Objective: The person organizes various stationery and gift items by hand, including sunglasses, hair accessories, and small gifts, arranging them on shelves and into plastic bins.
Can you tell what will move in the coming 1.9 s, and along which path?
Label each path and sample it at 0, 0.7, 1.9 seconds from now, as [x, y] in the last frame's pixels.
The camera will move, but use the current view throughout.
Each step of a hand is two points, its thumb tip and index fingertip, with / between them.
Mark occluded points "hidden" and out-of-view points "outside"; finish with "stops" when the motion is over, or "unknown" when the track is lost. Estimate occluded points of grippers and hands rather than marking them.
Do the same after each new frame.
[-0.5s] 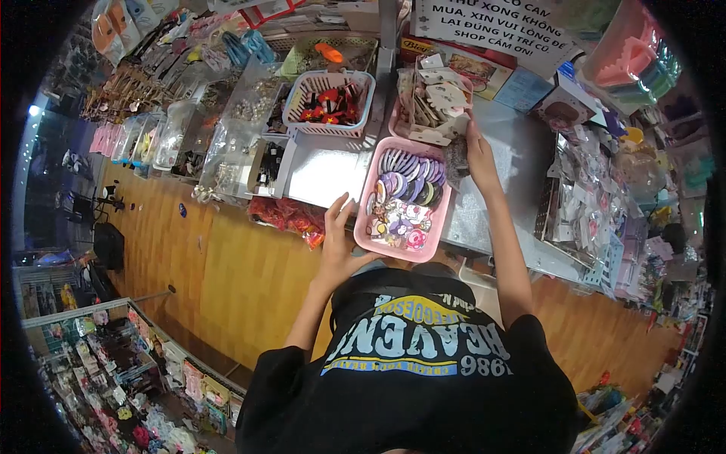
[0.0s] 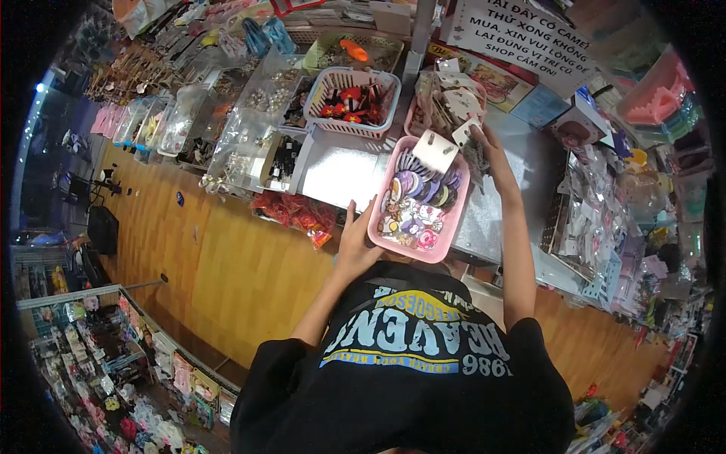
white hair clip card: [466, 133] [466, 133] [467, 95]
left hand: [391, 245]/[376, 199] [395, 238]/[381, 184] [378, 252]/[370, 195]
right hand: [474, 126]/[471, 121] [440, 193]/[445, 163] [458, 116]/[461, 111]

